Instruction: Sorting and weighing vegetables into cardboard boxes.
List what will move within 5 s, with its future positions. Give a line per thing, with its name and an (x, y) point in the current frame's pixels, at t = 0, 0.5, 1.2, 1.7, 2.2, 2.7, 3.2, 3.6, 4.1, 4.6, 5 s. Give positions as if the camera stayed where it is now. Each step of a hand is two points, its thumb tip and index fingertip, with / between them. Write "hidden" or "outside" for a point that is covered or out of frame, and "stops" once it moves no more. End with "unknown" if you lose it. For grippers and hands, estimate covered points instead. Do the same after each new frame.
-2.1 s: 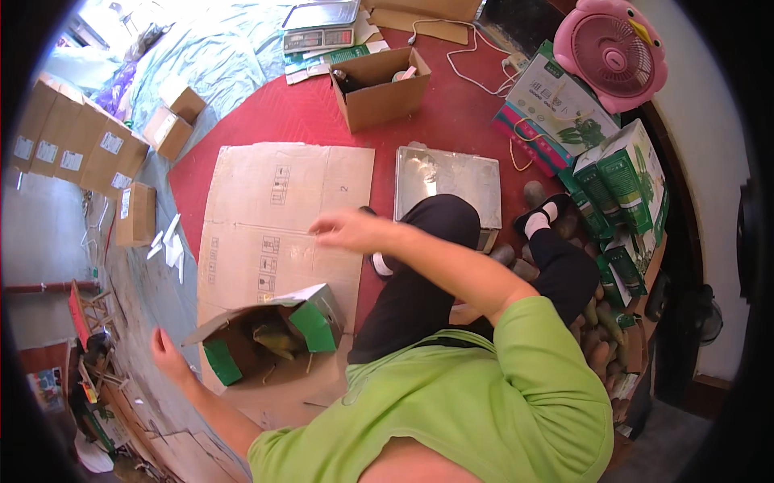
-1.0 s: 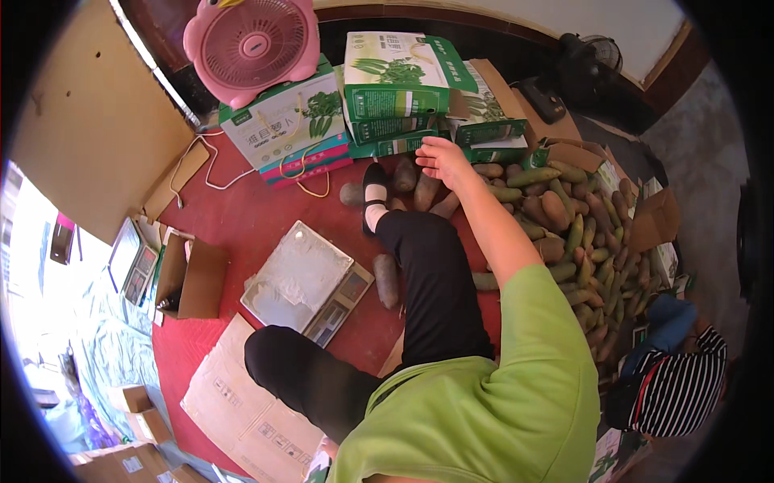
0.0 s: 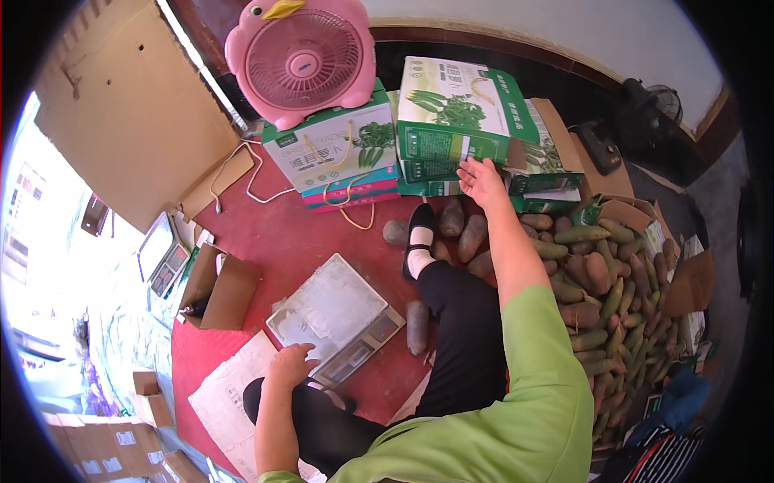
green and white cardboard gift box: (460, 115) (458, 112) (327, 294) (304, 291) (322, 306) (306, 293) (299, 296) (304, 297) (300, 300) stops
left hand: (315, 359)/(309, 345) (315, 355)/(308, 340) (249, 342)/(245, 335) (218, 345)/(209, 336) (232, 345)/(225, 334) (276, 369)/(265, 357) (279, 353)/(273, 346) (263, 351)/(257, 346) (261, 355)/(254, 349) (259, 356)/(253, 349) (263, 362)/(262, 350)
right hand: (469, 158)/(474, 157) (494, 136)/(493, 133) (334, 293)/(320, 268) (372, 297)/(366, 295) (401, 257)/(396, 248) (389, 252)/(385, 252) (433, 223)/(426, 215) (528, 320)/(528, 318) (536, 399)/(535, 397) (589, 355)/(585, 366) (586, 356)/(581, 363)

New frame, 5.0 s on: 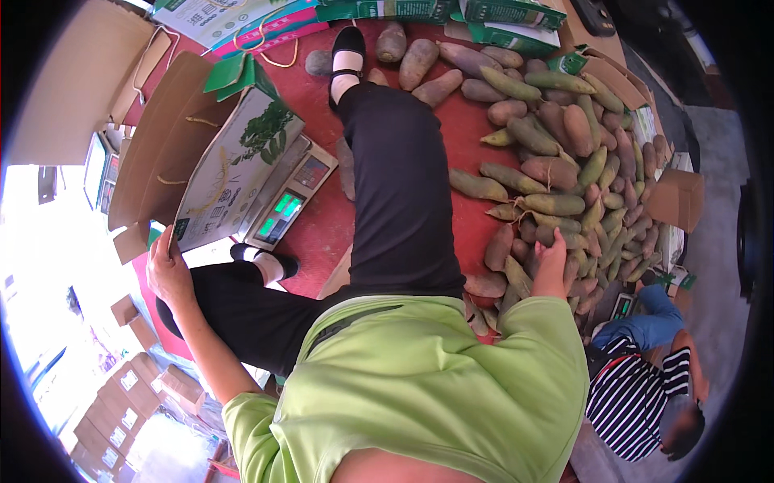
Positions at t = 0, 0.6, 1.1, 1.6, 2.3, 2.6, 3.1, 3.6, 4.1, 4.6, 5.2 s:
green and white cardboard gift box: (212, 163) (199, 172) (195, 183) (204, 183) (212, 170) (216, 169) (214, 169) (209, 162) (192, 172) (179, 192) (174, 189)
long green radish: (561, 239) (545, 115) (148, 128) hidden hidden hidden hidden hidden hidden hidden hidden
green radish with thin root: (513, 179) (513, 179) (513, 179) (513, 179) (513, 179) (513, 179) (511, 177) (512, 169) (386, 45) (158, 182) hidden
left hand: (171, 240)/(168, 227) (172, 256)/(170, 242) (182, 254)/(179, 240) (183, 257)/(180, 239) (174, 254)/(170, 242) (174, 253)/(169, 240) (175, 258)/(170, 241) (179, 251)/(174, 234) (182, 253)/(177, 238) stops
right hand: (558, 225)/(552, 232) (522, 147)/(540, 132) (238, 97)/(189, 69) (205, 166)/(197, 159) (479, 96)/(480, 90) (543, 179)/(550, 175) (537, 191)/(540, 182) (549, 155)/(550, 150) (464, 3)/outside (114, 177)/(109, 180) (221, 166)/(227, 158)

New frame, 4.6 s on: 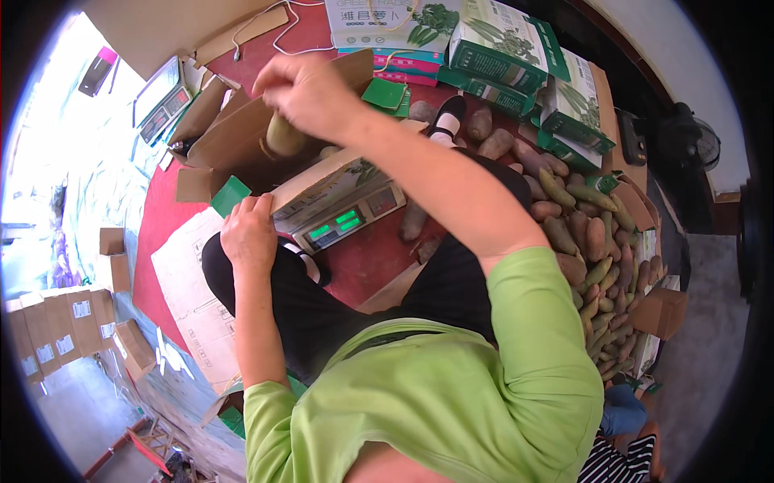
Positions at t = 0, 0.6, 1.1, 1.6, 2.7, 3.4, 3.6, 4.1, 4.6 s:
green and white cardboard gift box: (293, 155) (291, 149) (310, 151) (321, 155) (314, 147) (308, 149) (303, 151) (297, 156) (293, 154)
thick green radish: (520, 261) (520, 261) (520, 261) (520, 261) (509, 272) (535, 248) (554, 212) (425, 72) (311, 129)
left hand: (264, 210)/(268, 199) (264, 211)/(268, 199) (254, 216)/(262, 195) (250, 208)/(255, 191) (243, 219)/(252, 194) (266, 225)/(270, 204) (267, 222)/(271, 205) stops
right hand: (266, 95)/(258, 93) (327, 156)/(331, 153) (342, 120)/(340, 108) (523, 214)/(524, 209) (490, 260)/(490, 248) (523, 254)/(537, 238) (546, 215)/(562, 202) (437, 77)/(453, 29) (296, 131)/(302, 97)

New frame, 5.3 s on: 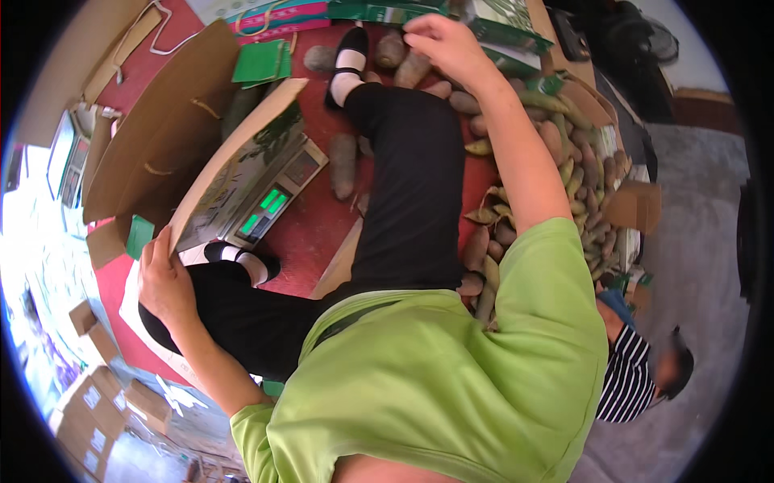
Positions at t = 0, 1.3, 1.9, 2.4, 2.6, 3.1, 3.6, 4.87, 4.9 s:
green and white cardboard gift box: (203, 151) (226, 132) (185, 158) (176, 164) (177, 163) (178, 161) (213, 147) (203, 147) (206, 144)
plump green radish with long root: hidden (542, 218) (526, 167) outside (168, 91) (183, 179) stops
left hand: (169, 252)/(165, 227) (175, 234)/(174, 206) (171, 247)/(166, 226) (174, 248)/(170, 233) (174, 242)/(172, 229) (173, 242)/(173, 227) (165, 241)/(164, 218) stops
right hand: (408, 39)/(408, 30) (510, 202)/(510, 202) (566, 165)/(559, 165) outside (177, 2)/(169, 19) (263, 48)/(258, 40) (482, 167)/(481, 163) (518, 216)/(515, 218) (522, 216)/(519, 220)

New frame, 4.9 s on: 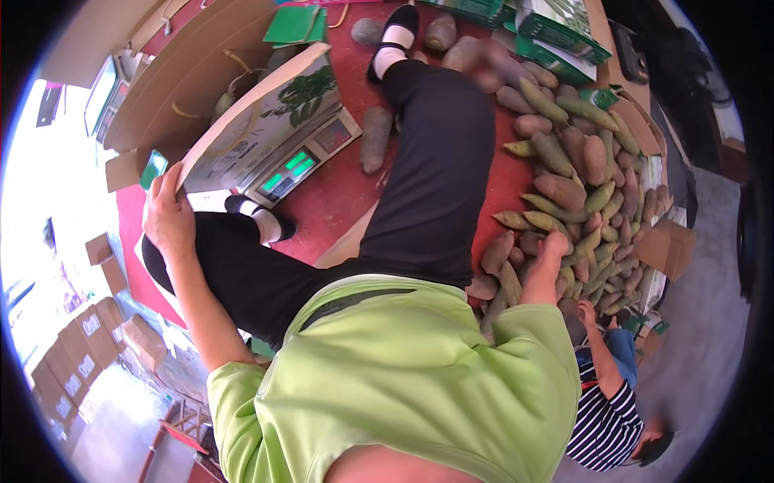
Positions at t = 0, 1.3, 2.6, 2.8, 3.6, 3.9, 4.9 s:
green and white cardboard gift box: (230, 99) (227, 115) (226, 119) (225, 119) (219, 122) (219, 123) (230, 124)
slender green radish: hidden hidden (518, 265) (537, 235) (206, 87) hidden hidden
right hand: (553, 226)/(549, 230) (338, 4)/(332, 0) (507, 274)/(521, 259) (521, 237)/(539, 225) (165, 76)/(146, 27) (379, 7)/outside (501, 246)/(522, 239)

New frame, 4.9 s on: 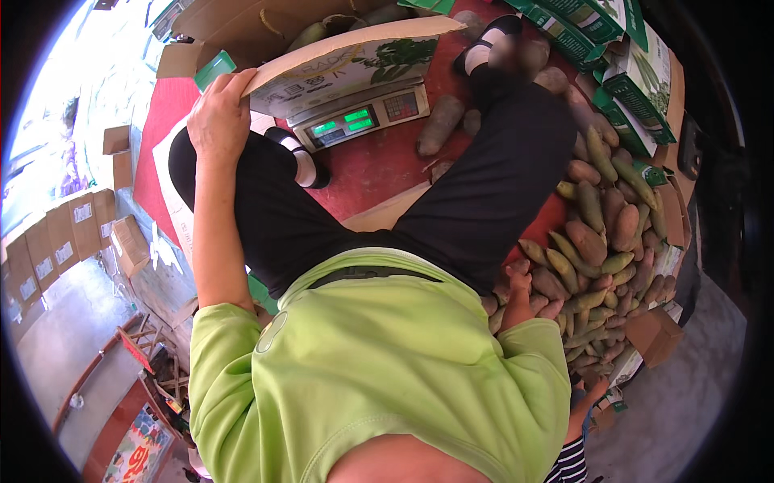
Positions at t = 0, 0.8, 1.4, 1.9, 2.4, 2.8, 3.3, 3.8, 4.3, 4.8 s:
green and white cardboard gift box: (321, 51) (315, 47) (311, 42) (298, 44) (300, 48) (308, 45) (309, 48) (304, 39) (291, 29) (298, 31)
reddish-brown radish: (513, 270) (512, 258) (614, 92) outside hidden hidden hidden (247, 71) stops
left hand: (240, 90)/(254, 67) (234, 99)/(244, 75) (246, 89)/(254, 70) (245, 92)/(254, 72) (246, 90)/(252, 73) (249, 89)/(250, 75) (249, 92)/(251, 76) (248, 91)/(248, 73) (160, 91)/(153, 78) (203, 78)/(216, 80)
right hand: (509, 270)/(530, 271) (508, 229)/(524, 224) (608, 102)/(650, 89) (306, 10)/outside outside (500, 19)/(500, 9) (497, 20)/(496, 11) (500, 19)/(499, 9) (468, 6)/(468, 5) (445, 4)/(445, 1)

